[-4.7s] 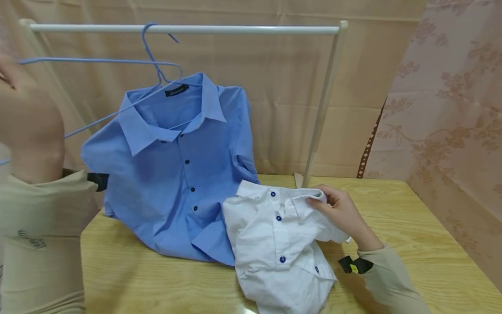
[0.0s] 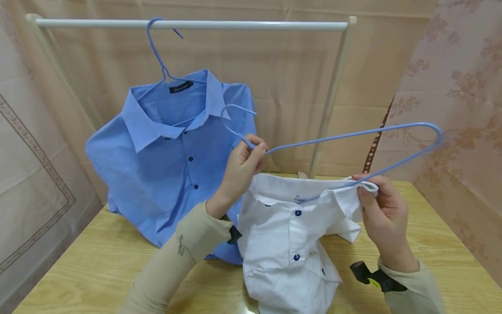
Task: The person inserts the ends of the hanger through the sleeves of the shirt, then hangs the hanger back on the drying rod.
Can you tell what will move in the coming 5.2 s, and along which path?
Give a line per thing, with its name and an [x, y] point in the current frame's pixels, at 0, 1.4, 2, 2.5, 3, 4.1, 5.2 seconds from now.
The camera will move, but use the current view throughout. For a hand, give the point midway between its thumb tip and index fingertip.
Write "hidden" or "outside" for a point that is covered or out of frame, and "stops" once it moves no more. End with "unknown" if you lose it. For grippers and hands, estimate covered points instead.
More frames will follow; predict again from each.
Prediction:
blue wire hanger: [257, 151] [250, 160] [242, 155] [244, 162] [245, 172] [270, 180] [285, 174]
white shirt with dark buttons: [293, 242] [291, 245] [293, 239] [293, 232] [295, 232] [292, 242] [290, 240]
left hand: [266, 148] [258, 159] [249, 146] [251, 153] [253, 164] [280, 176] [273, 169]
right hand: [359, 186] [356, 186] [372, 182] [380, 174] [390, 170] [351, 182] [311, 180]

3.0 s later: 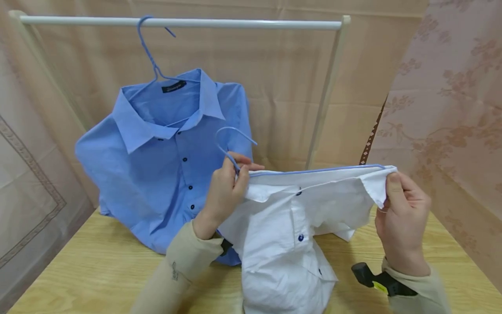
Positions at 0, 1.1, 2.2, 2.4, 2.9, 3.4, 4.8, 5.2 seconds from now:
blue wire hanger: [240, 173] [266, 180] [281, 174] [284, 173] [308, 157] [324, 151] [328, 151] [319, 157]
white shirt with dark buttons: [292, 232] [289, 243] [287, 241] [287, 242] [288, 230] [291, 228] [287, 228] [287, 232]
left hand: [249, 164] [276, 177] [269, 169] [267, 175] [244, 158] [241, 156] [240, 158] [248, 166]
right hand: [385, 169] [347, 181] [307, 180] [310, 178] [332, 166] [347, 161] [347, 161] [339, 165]

